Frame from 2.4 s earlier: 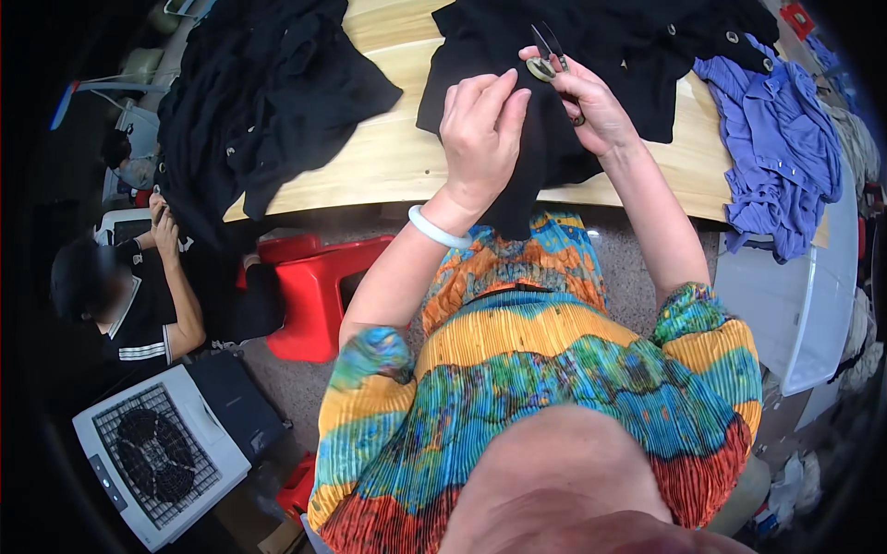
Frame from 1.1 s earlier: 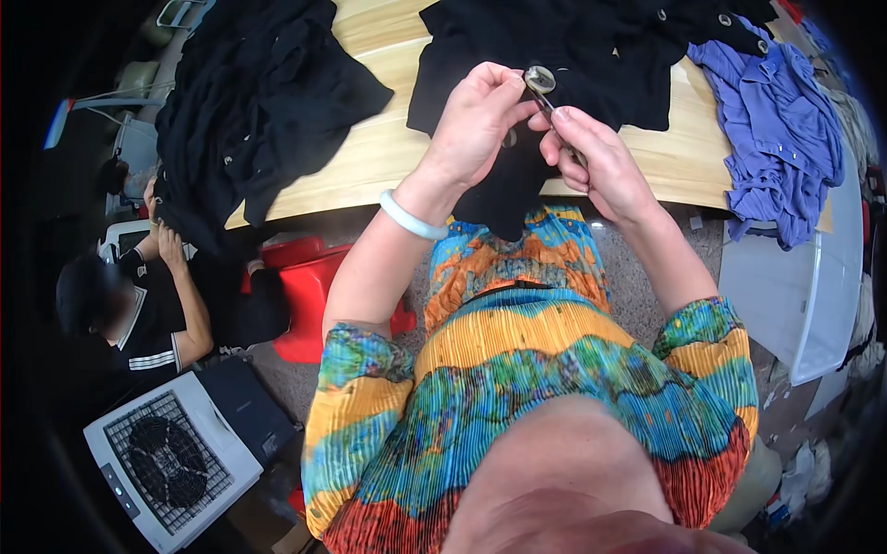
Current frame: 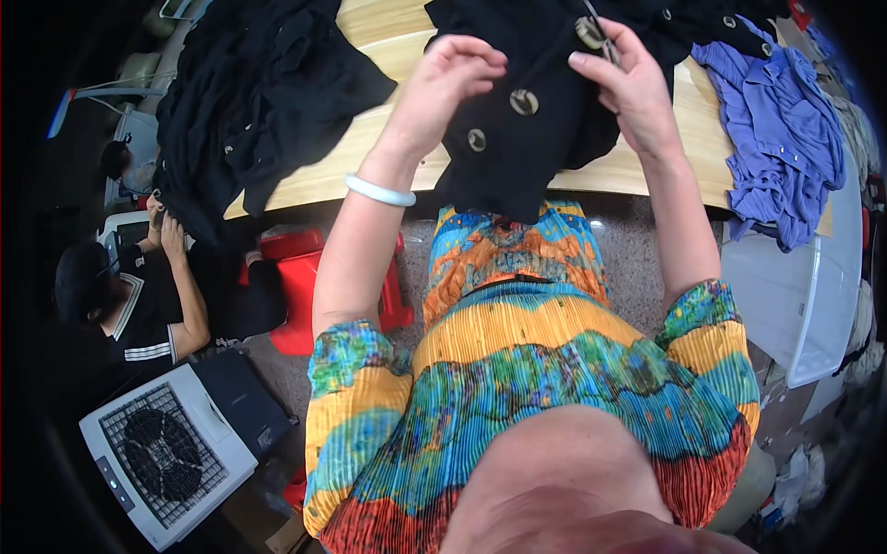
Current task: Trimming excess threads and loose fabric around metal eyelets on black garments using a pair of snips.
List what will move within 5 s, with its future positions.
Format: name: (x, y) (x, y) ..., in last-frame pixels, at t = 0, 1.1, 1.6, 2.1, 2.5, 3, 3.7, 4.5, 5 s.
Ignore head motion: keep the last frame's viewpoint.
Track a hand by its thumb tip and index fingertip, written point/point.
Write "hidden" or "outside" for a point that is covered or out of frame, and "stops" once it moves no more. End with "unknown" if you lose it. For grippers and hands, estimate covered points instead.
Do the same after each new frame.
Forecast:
metal thread snips: (603, 35) (564, 63) (554, 97) (554, 98) (550, 101) (578, 85) (523, 105) (539, 46) (522, 34)
black garment with round buttons: (543, 94) (545, 94) (533, 103) (532, 108) (533, 113) (538, 109) (535, 100) (526, 24) (537, 21)
left hand: (484, 59)/(492, 50) (496, 89)/(490, 64) (486, 92)/(481, 65) (481, 93)/(479, 65) (486, 97)/(488, 71) (485, 90)/(489, 69) (472, 77)/(475, 69) (495, 67)/(491, 46) (482, 53)/(480, 55)
right hand: (575, 59)/(581, 32) (543, 73)/(549, 30) (556, 115)/(557, 81) (557, 116)/(562, 87) (551, 117)/(555, 91) (561, 98)/(570, 70) (521, 123)/(501, 72) (534, 57)/(518, 41) (515, 40)/(496, 32)

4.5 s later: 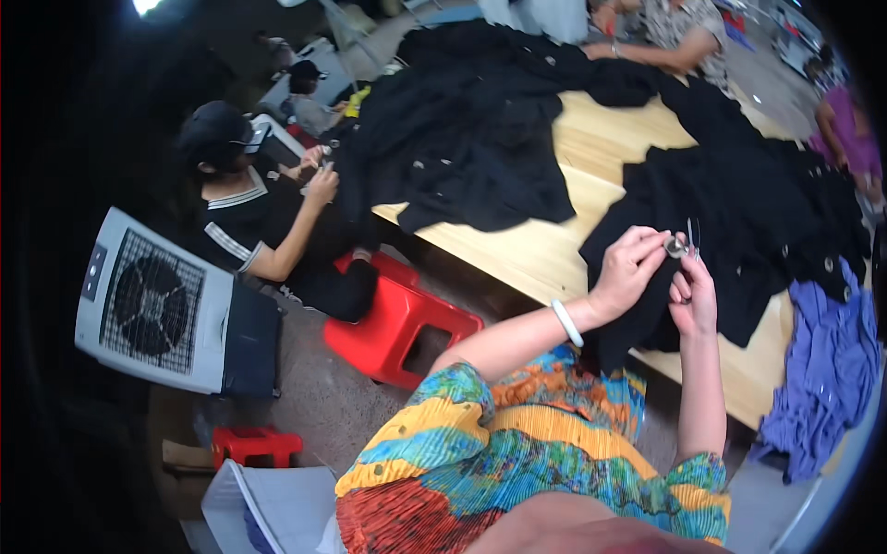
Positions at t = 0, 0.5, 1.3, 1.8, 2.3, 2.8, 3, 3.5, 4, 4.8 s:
metal thread snips: (692, 248) (686, 233) (701, 241) (709, 254) (703, 257) (685, 308) (684, 312) (680, 307) (680, 306) (710, 278)
black garment with round buttons: (693, 229) (701, 231) (682, 270) (680, 274) (680, 280) (696, 275) (700, 277) (699, 279) (699, 278) (676, 298)
left hand: (661, 252)/(666, 235) (659, 238)/(657, 238) (651, 219)/(655, 227) (655, 256)/(666, 219) (665, 261)/(667, 257) (673, 256)/(672, 260) (680, 261)/(682, 268) (672, 255)/(673, 260) (668, 267)/(672, 264) (676, 240)/(680, 246)
right hand: (685, 255)/(680, 236) (680, 236)/(670, 222) (694, 245)/(683, 234) (704, 260)/(690, 241) (695, 263)/(684, 247) (693, 310)/(672, 306) (693, 309)/(670, 308) (687, 299)/(667, 300) (689, 290)/(671, 293) (684, 283)/(698, 255)

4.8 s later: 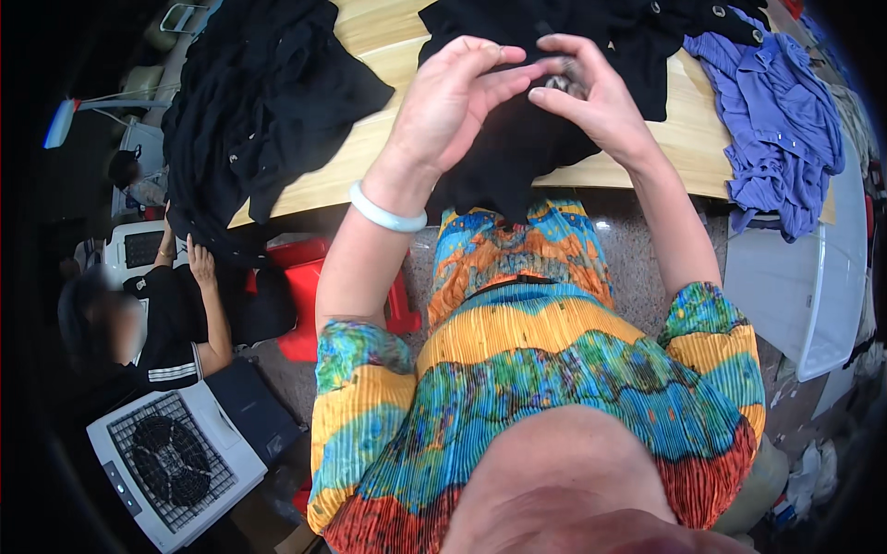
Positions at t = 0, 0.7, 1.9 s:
metal thread snips: (570, 66) (584, 31) (539, 68)
black garment with round buttons: (538, 111) (544, 93) (528, 106)
left hand: (490, 47)/(502, 51) (481, 97)/(499, 66) (492, 121)/(477, 79)
right hand: (537, 88)/(540, 50) (561, 36)/(566, 13) (516, 85)/(511, 53)

